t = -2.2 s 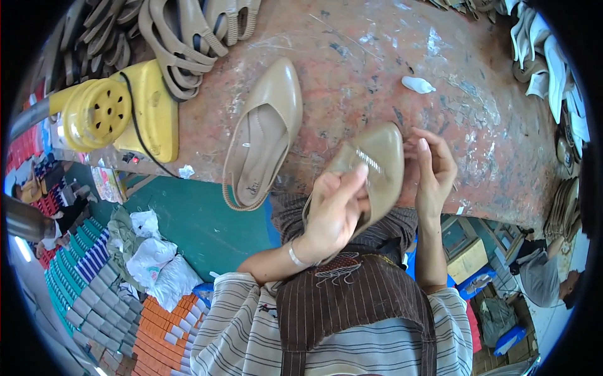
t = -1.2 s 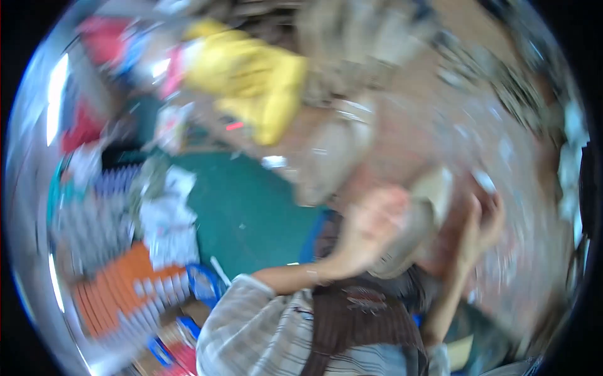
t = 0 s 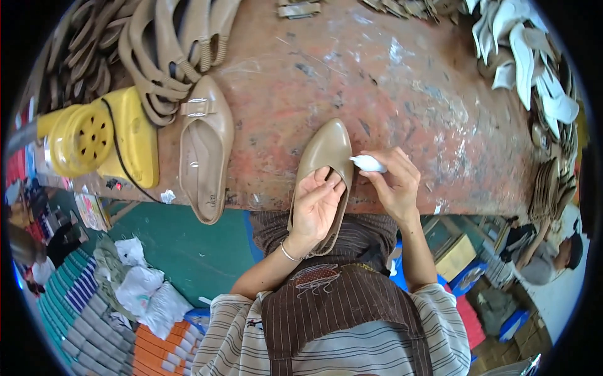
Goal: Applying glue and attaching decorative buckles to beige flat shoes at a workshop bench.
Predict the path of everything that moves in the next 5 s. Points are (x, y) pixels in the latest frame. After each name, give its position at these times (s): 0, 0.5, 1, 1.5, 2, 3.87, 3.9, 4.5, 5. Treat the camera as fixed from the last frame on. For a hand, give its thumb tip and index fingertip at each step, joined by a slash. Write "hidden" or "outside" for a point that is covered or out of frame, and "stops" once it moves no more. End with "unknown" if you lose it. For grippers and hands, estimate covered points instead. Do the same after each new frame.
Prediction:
beige slingback shoe: (323, 183) (323, 182) (322, 183) (323, 182) (324, 184) (320, 185) (320, 186) (332, 196) (191, 144)
small white glue bottle: (368, 164) (355, 170) (354, 169) (362, 170) (374, 97) stops
beige rhinestone bow buckle: hidden hidden hidden hidden hidden (329, 156) (330, 156) (333, 181) (183, 114)
left hand: (332, 183)/(325, 179) (327, 187)/(328, 169) (329, 183)/(330, 165) (327, 184)/(329, 170) (326, 189)/(323, 183) (320, 161)/(333, 153) (320, 161)/(333, 152) (323, 179)/(336, 175) (172, 113)/(179, 100)
right hand: (363, 171)/(367, 154) (354, 179)/(360, 164) (355, 177)/(360, 166) (364, 178)/(368, 166) (381, 109)/(376, 92) (332, 156)/(352, 125) (331, 156)/(355, 123) (394, 155)/(394, 144) (385, 152)/(385, 142)

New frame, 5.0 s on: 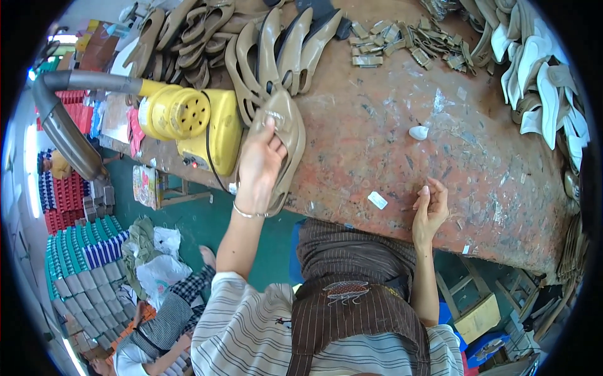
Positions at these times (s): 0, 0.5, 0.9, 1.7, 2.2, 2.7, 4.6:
beige slingback shoe: (318, 49) (326, 32) (295, 8) (377, 202) stops
small white glue bottle: (418, 133) (418, 133) (420, 135) (419, 196) (407, 185) (403, 184) (424, 143)
left hand: (266, 117)/(272, 110) (326, 60)/(318, 42) (272, 17)/(263, 4) (379, 209)/(381, 194) (383, 196)/(384, 178) (383, 198)/(385, 178) (375, 189)/(376, 194)
right hand: (426, 187)/(428, 179) (423, 164)/(444, 147) (412, 144)/(425, 132) (413, 206)/(418, 191) (405, 197)/(411, 184) (405, 196)/(409, 184) (456, 105)/(464, 96)

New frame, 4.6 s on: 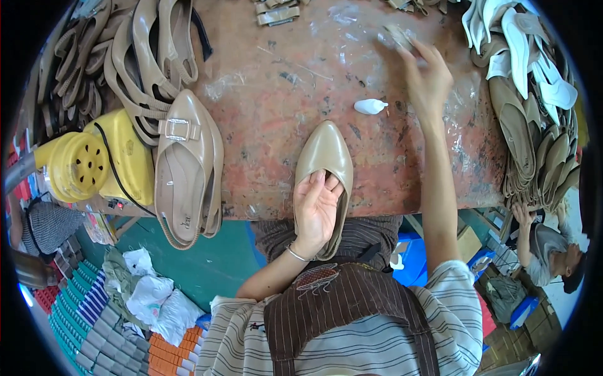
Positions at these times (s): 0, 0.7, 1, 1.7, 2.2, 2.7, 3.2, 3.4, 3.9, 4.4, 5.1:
beige slingback shoe with buckle: (215, 164) (215, 164) (215, 164) (215, 164) (215, 164) (217, 154) (151, 100) hidden hidden hidden hidden
beige slingback shoe: (183, 167) (183, 167) (183, 167) (183, 167) (183, 167) (198, 155) (99, 108) hidden hidden hidden hidden
beige slingback shoe: (323, 186) (321, 188) (321, 189) (319, 226) (170, 161) (181, 151) (61, 129) hidden hidden hidden hidden
beige slingback shoe: (178, 39) (178, 39) (178, 39) (178, 39) (178, 39) (178, 39) (178, 39) (178, 39) (178, 39) (171, 24) (309, 187)
small white glue bottle: (370, 106) (370, 106) (370, 106) (370, 106) (370, 106) (370, 106) (370, 106) (370, 106) (370, 106) (370, 106) (381, 122)
beige rhinestone bow buckle: (399, 38) (323, 157) (322, 157) (308, 208) (154, 127) (172, 118) hidden hidden hidden hidden hidden
left hand: (318, 173)/(321, 179) (316, 172)/(326, 156) (316, 172)/(327, 156) (295, 212)/(306, 205) (149, 137)/(152, 123) (222, 210)/(156, 176) (139, 200)/(65, 156) unknown
right hand: (403, 51)/(412, 40) (339, 169)/(337, 147) (338, 170)/(335, 147) (376, 162)/(372, 154) (373, 160)/(369, 152) (375, 165)/(370, 158) (373, 160)/(368, 153) (371, 161)/(368, 154) (371, 167)/(368, 159) (376, 131)/(396, 111) (371, 123)/(379, 113)

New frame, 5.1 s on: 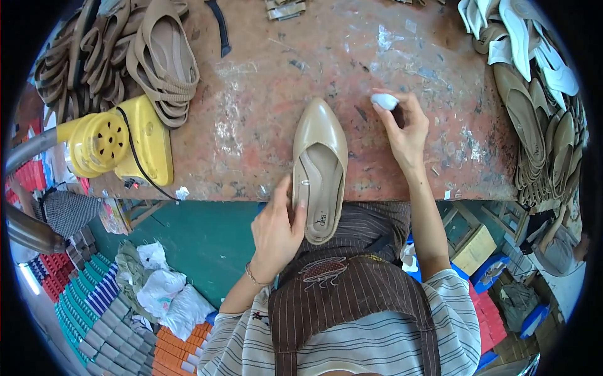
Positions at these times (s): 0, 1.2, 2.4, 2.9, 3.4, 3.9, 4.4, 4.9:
small white glue bottle: (383, 101) (349, 155) (346, 154) (353, 148) (349, 155) (356, 86) (342, 83) (342, 83)
left hand: (296, 203)/(290, 187) (320, 166)/(326, 161) (324, 168)/(328, 161) (324, 170)/(325, 160) (324, 172)/(326, 160) (325, 174)/(321, 171) (319, 176)/(318, 171) (315, 173)/(317, 165)
right hand: (377, 105)/(383, 96) (355, 166)/(357, 149) (356, 166)/(358, 153) (362, 160)/(363, 144) (358, 166)/(358, 152) (362, 96)/(358, 81) outside (433, 113)/(431, 103)

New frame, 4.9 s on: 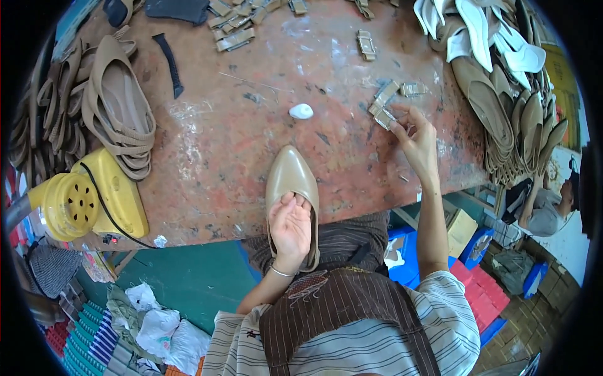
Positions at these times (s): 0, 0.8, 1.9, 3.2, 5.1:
beige slingback shoe: (292, 205) (290, 209) (175, 215) (169, 212) (169, 212)
beige slingback shoe: (122, 92) (122, 92) (122, 92) (143, 72) (295, 201)
nested beige slingback shoes: (106, 127) (106, 127) (106, 127) (182, 112) (196, 139)
small white glue bottle: (301, 112) (301, 112) (301, 112) (322, 111) (320, 181)
beige rhinestone bow buckle: (383, 116) (292, 182) (184, 194) hidden (148, 178)
left hand: (288, 204)/(289, 197) (289, 197)/(298, 187) (178, 202)/(177, 205) (143, 109)/(138, 91) (301, 195)/(292, 172)
right hand: (396, 124)/(394, 114) (306, 179)/(303, 173) (346, 129)/(345, 120) (314, 116)/(320, 107) (330, 185)/(326, 170)

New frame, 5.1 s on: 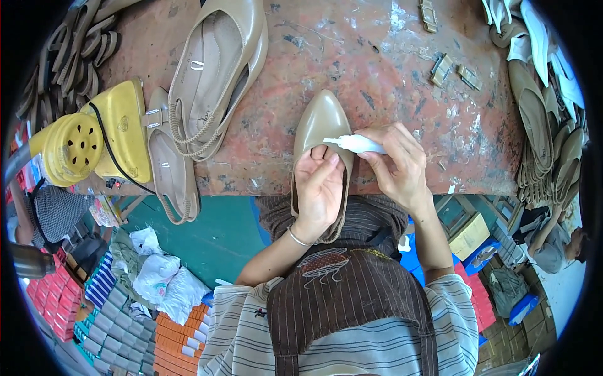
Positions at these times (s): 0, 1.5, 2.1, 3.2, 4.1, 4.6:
small white glue bottle: (359, 144) (351, 143) (356, 145) (368, 89) (372, 86) (372, 86)
beige rhinestone bow buckle: (441, 70) (441, 70) (441, 70) (441, 70) (326, 135) (325, 132)
left hand: (331, 157)/(325, 129) (331, 156)/(330, 141) (331, 156)/(328, 138) (329, 155)/(319, 150) (333, 153)/(329, 133) (335, 152)/(330, 135)
right hand: (365, 151)/(364, 134) (360, 151)/(362, 139) (363, 153)/(366, 141) (374, 99)/(372, 80) (346, 131)/(340, 123) (342, 127)/(338, 122)

